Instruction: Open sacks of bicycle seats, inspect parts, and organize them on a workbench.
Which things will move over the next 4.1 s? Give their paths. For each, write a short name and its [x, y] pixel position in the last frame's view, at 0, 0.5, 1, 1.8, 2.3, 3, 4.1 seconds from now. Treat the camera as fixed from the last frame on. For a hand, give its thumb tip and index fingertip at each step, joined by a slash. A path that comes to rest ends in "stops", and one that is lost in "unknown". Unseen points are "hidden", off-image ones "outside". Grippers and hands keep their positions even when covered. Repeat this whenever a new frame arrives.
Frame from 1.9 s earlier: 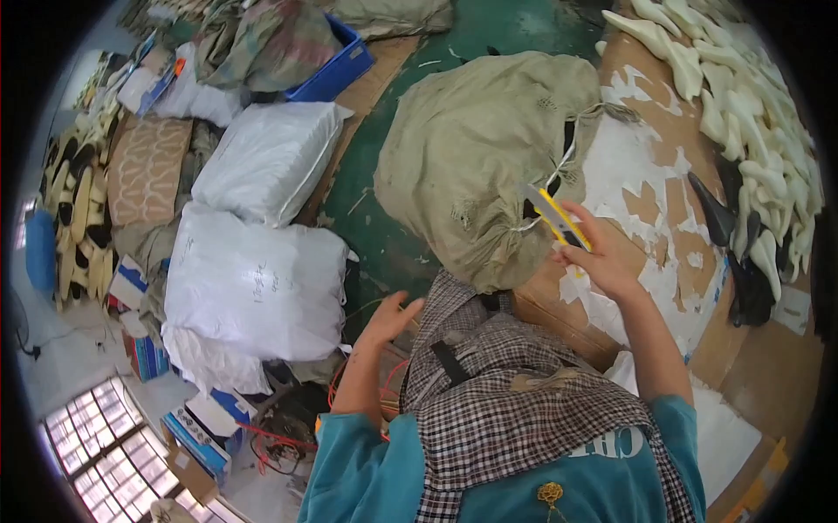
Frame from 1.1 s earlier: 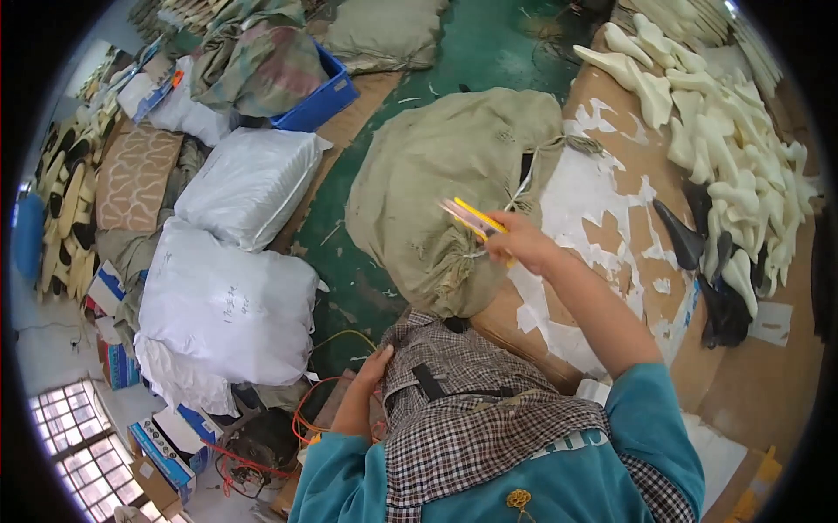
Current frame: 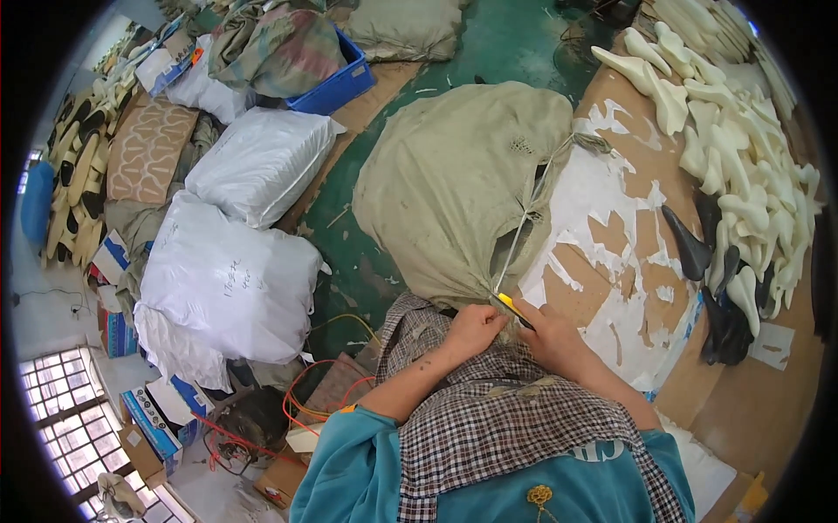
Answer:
yellow utility knife: [512, 309] [503, 331] [518, 345] [560, 308] [533, 247] [592, 158] [578, 164]
large full olive sack: [461, 187] [447, 208] [451, 215] [482, 209] [504, 186] [480, 161] [479, 162]
white zip ties: [524, 220] [524, 220] [524, 220] [524, 220] [522, 206] [535, 162] [538, 158]
left hand: [506, 318]/[493, 325] [492, 334]/[485, 337] [484, 345]/[479, 354] [412, 312]/[398, 296] [499, 280]/[487, 286] [535, 163]/[537, 170] [545, 169]/[540, 175]
right hand: [529, 334]/[521, 300] [526, 367]/[516, 336] [531, 369]/[526, 344] [567, 329]/[569, 304] [537, 268]/[537, 243] [595, 171]/[595, 156] [586, 183]/[581, 165]

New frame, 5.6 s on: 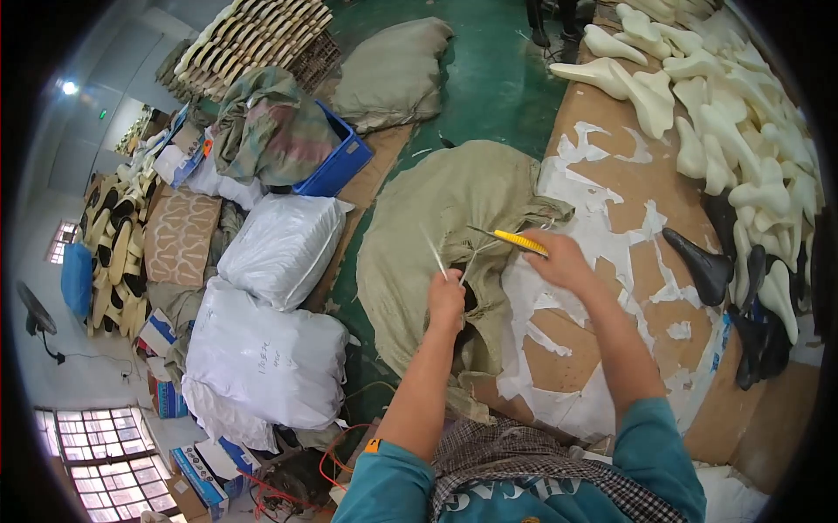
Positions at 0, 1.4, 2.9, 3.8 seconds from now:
yellow utility knife: [519, 242] [553, 245] [470, 356] [604, 347]
large full olive sack: [445, 248] [439, 251] [426, 268] [440, 256]
white zip ties: [448, 267] [481, 301] [428, 350] [476, 351]
left hand: [452, 273]/[463, 277] [472, 324]/[479, 325] [397, 328]/[407, 328] [451, 327]/[447, 326]
right hand: [528, 255]/[528, 233] [550, 264]/[556, 253] [506, 356]/[494, 341] [610, 359]/[617, 356]

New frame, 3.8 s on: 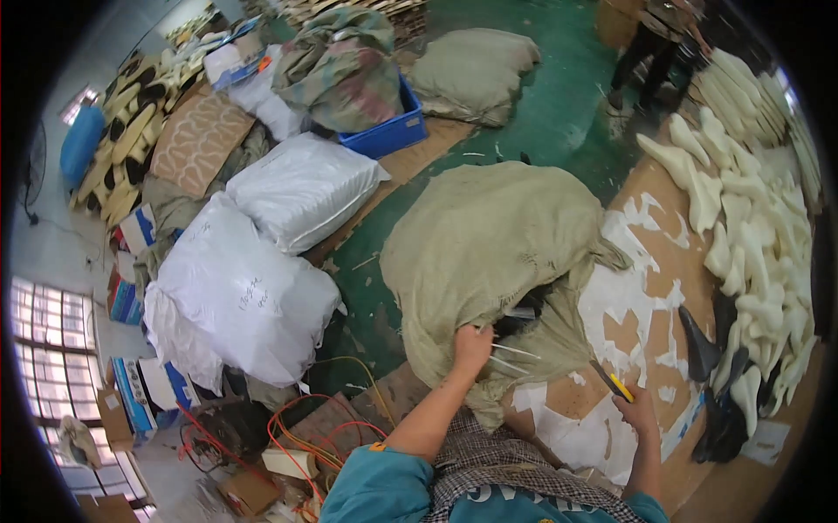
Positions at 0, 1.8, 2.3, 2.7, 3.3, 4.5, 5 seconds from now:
yellow utility knife: [617, 384] outside outside outside outside hidden hidden
large full olive sack: [491, 255] [515, 222] stops
white zip ties: [508, 356] hidden outside [276, 465] [264, 436] [274, 413] [272, 433]
empty olive woven sack: hidden hidden [256, 391] [256, 391] [256, 391] [265, 375] [258, 412]
left hand: [492, 326]/[485, 324] outside outside [275, 475]/[285, 472] [267, 452]/[273, 452] [281, 426]/[282, 423] [272, 437]/[272, 429]
right hand: [617, 396]/[621, 396] [318, 451]/[316, 445] [358, 420]/[356, 414] [431, 320]/[430, 320] [402, 328]/[401, 326] [265, 363]/[257, 348] [264, 416]/[266, 417]

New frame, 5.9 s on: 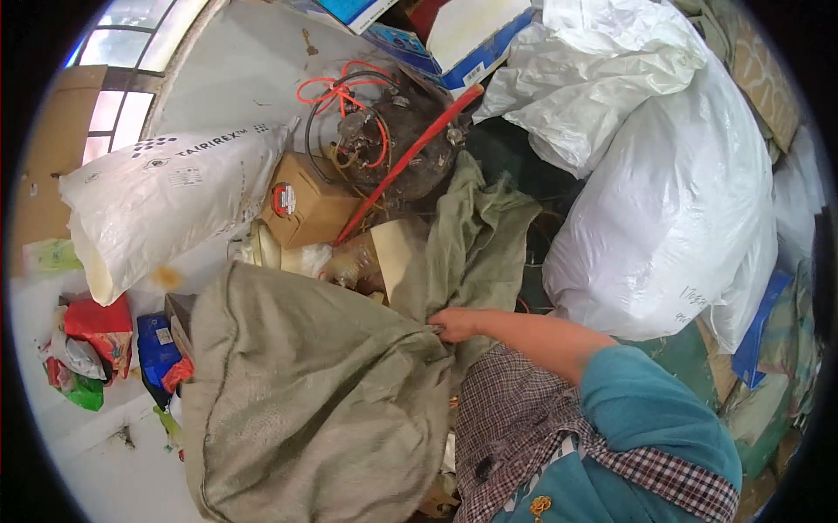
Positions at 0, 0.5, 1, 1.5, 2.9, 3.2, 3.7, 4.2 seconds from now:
white zip ties: hidden hidden hidden [591, 349] [698, 427] [693, 437] [743, 404] [798, 333]
empty olive woven sack: [340, 373] [563, 239] [740, 309] [682, 325] [726, 416] [740, 411] [786, 386] hidden
left hand: [252, 444]/[254, 431] [206, 306]/[219, 289] [580, 279]/[569, 285] [590, 325]/[578, 337] [730, 399]/[731, 386] [713, 416]/[709, 419] [766, 379]/[770, 371] [805, 333]/[803, 328]
right hand: [445, 334]/[434, 324] [755, 160]/[742, 148] [747, 379]/[750, 369] [693, 341]/[703, 327] [726, 402]/[729, 392] [721, 416]/[728, 399] [761, 409]/[779, 390] unknown

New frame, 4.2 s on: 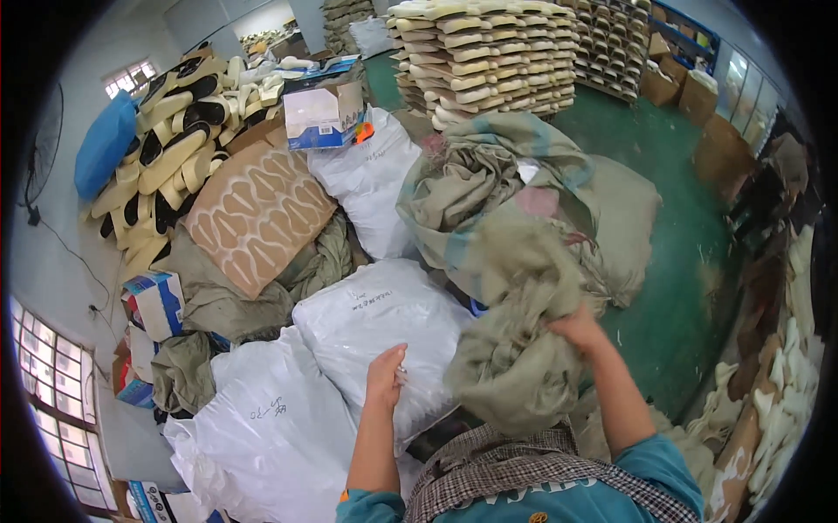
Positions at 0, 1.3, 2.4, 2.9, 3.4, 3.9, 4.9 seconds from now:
white zip ties: [399, 375] [466, 220] [505, 491] outside outside outside hidden
empty olive woven sack: [521, 327] [486, 214] hidden hidden hidden hidden hidden
striped woven sack: [491, 190] [463, 191] [432, 225] [432, 225] [432, 225] [432, 225] hidden
left hand: [404, 350]/[406, 345] [415, 211]/[420, 217] [462, 510]/[449, 510] outside outside outside outside
right hand: [544, 324]/[547, 299] [485, 221]/[478, 218] [494, 511]/[455, 514] outside outside outside unknown

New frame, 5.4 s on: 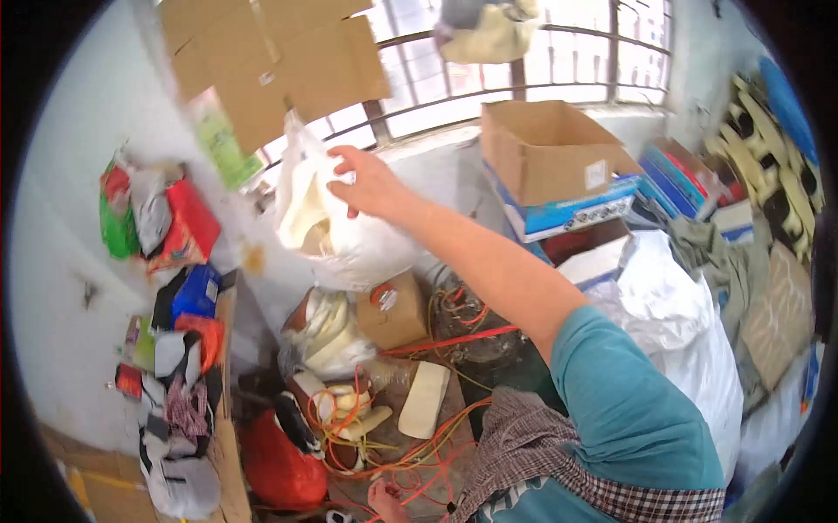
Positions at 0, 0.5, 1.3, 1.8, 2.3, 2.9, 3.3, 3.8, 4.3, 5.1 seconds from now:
plain brown cardboard box: [550, 150] [550, 150] [546, 115] [540, 161] hidden hidden hidden hidden [488, 254] [574, 183]
blue printed carton with saddles: [570, 209] [570, 209] [561, 208] [558, 225] [560, 219] hidden hidden hidden [534, 244] [570, 247]
black plastic bag: hidden hidden hidden hidden hidden [582, 171] [552, 223] [576, 197] [635, 215] [668, 215]
left hand: [383, 479]/[388, 481] [380, 391]/[385, 392] [494, 129]/[489, 126] [485, 165]/[483, 170] unknown
right hand: [333, 189]/[335, 159] [615, 213]/[613, 209] [637, 185]/[638, 185] [622, 172]/[619, 174] [615, 187]/[616, 188] [582, 194]/[580, 204] [561, 241]/[557, 234] [581, 177]/[580, 178] [595, 199]/[598, 207] [645, 175]/[651, 178]

